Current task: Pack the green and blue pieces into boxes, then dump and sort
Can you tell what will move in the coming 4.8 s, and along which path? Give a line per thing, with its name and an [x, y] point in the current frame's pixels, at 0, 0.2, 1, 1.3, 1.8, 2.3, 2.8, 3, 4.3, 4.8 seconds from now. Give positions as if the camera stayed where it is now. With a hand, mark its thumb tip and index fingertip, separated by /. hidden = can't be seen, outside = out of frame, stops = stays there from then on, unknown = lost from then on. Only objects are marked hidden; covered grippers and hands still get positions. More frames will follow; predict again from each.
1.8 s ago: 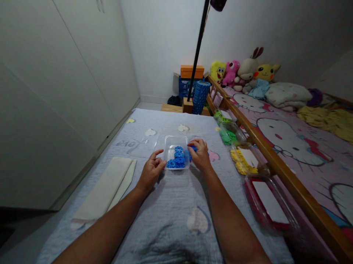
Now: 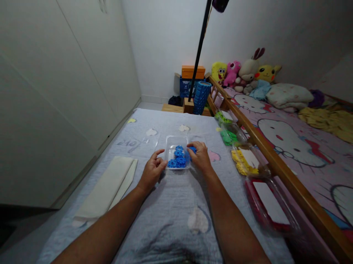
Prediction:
blue snowflake disc: hidden hidden [204, 151] [191, 147] hidden hidden hidden hidden hidden hidden
blue snowflake disc: hidden hidden hidden hidden hidden [199, 152] [193, 146] [183, 150] hidden hidden
blue snowflake disc: hidden hidden hidden hidden hidden hidden hidden hidden [198, 142] [178, 148]
right hand: [189, 149]/[187, 148] [203, 147]/[200, 146] [206, 147]/[207, 149] [194, 145]/[195, 144] [197, 147]/[194, 146] [196, 153]/[197, 148] [196, 146]/[197, 144] [187, 149]/[186, 148] [201, 142]/[198, 142] [183, 149]/[180, 147]

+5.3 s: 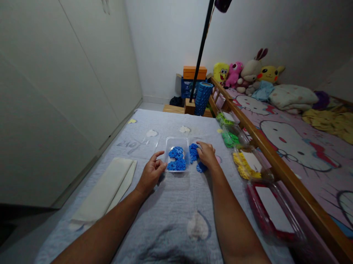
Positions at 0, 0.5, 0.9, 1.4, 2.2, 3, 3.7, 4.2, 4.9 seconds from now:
blue snowflake disc: [195, 147] [198, 147] [181, 151] hidden hidden hidden hidden hidden hidden
blue snowflake disc: hidden hidden hidden hidden [195, 149] [178, 149] hidden hidden hidden
right hand: [198, 149]/[196, 144] [199, 146]/[196, 146] [184, 149]/[182, 147] [200, 145]/[196, 141] [194, 152]/[192, 145] [183, 150]/[181, 148] [193, 152]/[191, 145] [196, 151]/[196, 149] [190, 145]/[189, 143]

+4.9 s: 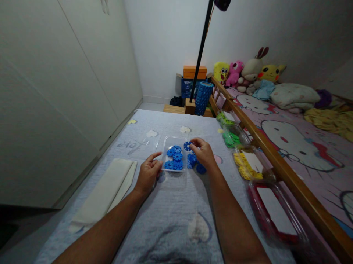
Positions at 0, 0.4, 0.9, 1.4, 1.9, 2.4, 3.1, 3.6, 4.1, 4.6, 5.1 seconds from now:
blue snowflake disc: hidden hidden [195, 151] [187, 148] hidden hidden hidden hidden hidden hidden hidden
blue snowflake disc: hidden hidden hidden hidden hidden [203, 155] [189, 149] hidden hidden hidden hidden
blue snowflake disc: hidden hidden hidden hidden hidden hidden hidden hidden [203, 155] [186, 151] hidden
right hand: [191, 145]/[189, 143] [192, 146]/[188, 144] [196, 153]/[195, 149] [191, 147]/[189, 145] [190, 147]/[186, 146] [204, 157]/[204, 154] [196, 149]/[196, 146] [190, 148]/[187, 145] [204, 157]/[204, 154] [190, 150]/[189, 150] [188, 150]/[184, 149]

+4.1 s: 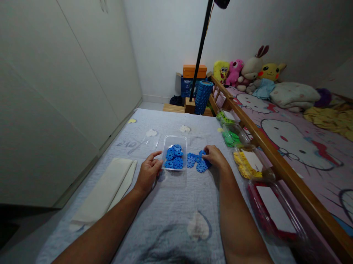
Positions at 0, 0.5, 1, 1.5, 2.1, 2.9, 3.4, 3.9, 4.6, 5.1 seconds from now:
blue snowflake disc: [202, 154] [186, 150] hidden hidden hidden hidden hidden hidden hidden hidden
blue snowflake disc: [190, 164] [190, 164] [190, 164] [190, 164] [190, 162] [183, 151] hidden hidden hidden hidden
right hand: [204, 156]/[204, 153] [190, 149]/[189, 149] [187, 149]/[183, 148] [190, 164]/[190, 158] [194, 164]/[195, 161] [187, 150]/[188, 149] [193, 161]/[192, 157] [197, 160]/[198, 158] [186, 148]/[183, 145] [197, 163]/[196, 157]

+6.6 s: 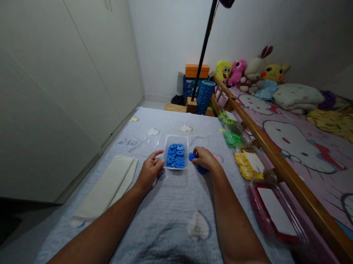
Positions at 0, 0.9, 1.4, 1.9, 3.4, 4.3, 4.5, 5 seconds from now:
blue snowflake disc: hidden [197, 159] [200, 155] [175, 156] hidden hidden hidden hidden
blue snowflake disc: hidden hidden hidden hidden hidden [202, 165] [203, 164] [180, 149]
right hand: [194, 161]/[193, 155] [197, 151]/[194, 151] [200, 156]/[198, 156] [180, 155]/[177, 153] [193, 146]/[190, 143] [204, 168]/[202, 163] [205, 163]/[204, 163] [186, 148]/[184, 147]

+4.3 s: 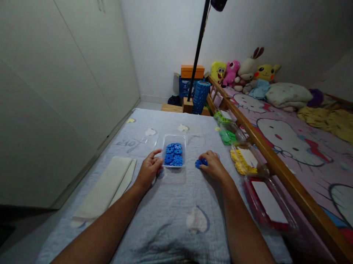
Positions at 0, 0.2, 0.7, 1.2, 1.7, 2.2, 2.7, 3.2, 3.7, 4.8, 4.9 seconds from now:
blue snowflake disc: [200, 163] [200, 161] [177, 148] hidden hidden hidden hidden hidden hidden hidden hidden
blue snowflake disc: hidden hidden hidden [202, 164] [202, 160] [175, 152] hidden hidden hidden hidden hidden
right hand: [201, 166]/[199, 161] [202, 160]/[201, 161] [183, 147]/[181, 146] [202, 161]/[201, 156] [202, 159]/[200, 158] [178, 152]/[176, 151] [202, 155]/[201, 152] [207, 163]/[207, 160] [208, 156]/[206, 158] [206, 162]/[206, 158] [205, 163]/[205, 159]

